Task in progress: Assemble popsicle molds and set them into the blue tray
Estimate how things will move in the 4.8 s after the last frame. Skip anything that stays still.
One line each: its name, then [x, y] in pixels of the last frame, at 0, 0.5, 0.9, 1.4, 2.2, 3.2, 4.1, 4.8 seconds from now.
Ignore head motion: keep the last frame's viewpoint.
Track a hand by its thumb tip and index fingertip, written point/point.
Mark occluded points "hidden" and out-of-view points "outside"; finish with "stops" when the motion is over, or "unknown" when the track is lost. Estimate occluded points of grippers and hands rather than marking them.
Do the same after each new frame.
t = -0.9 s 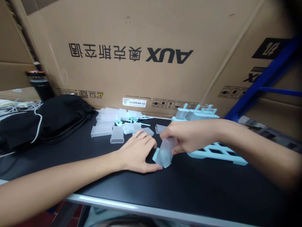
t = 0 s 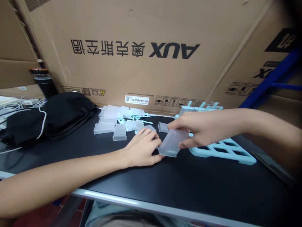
translucent popsicle mold: [173, 143] [184, 145] [170, 149] [164, 147] hidden [152, 144] [151, 127] [154, 135]
light blue slotted mold lid: [159, 150] [164, 157] [160, 157] [163, 157] [160, 158] hidden [162, 121] [164, 130]
light blue popsicle stick: hidden hidden hidden hidden hidden [144, 120] [180, 121] [167, 122]
left hand: [164, 157]/[160, 147] [161, 165]/[161, 158] [160, 162]/[160, 149] [160, 161]/[159, 147] [160, 159]/[159, 147] [153, 151]/[154, 139] [156, 138]/[144, 126] [159, 146]/[145, 132]
right hand: [183, 147]/[181, 142] [192, 147]/[179, 139] [178, 149]/[168, 144] [176, 150]/[168, 148] unknown

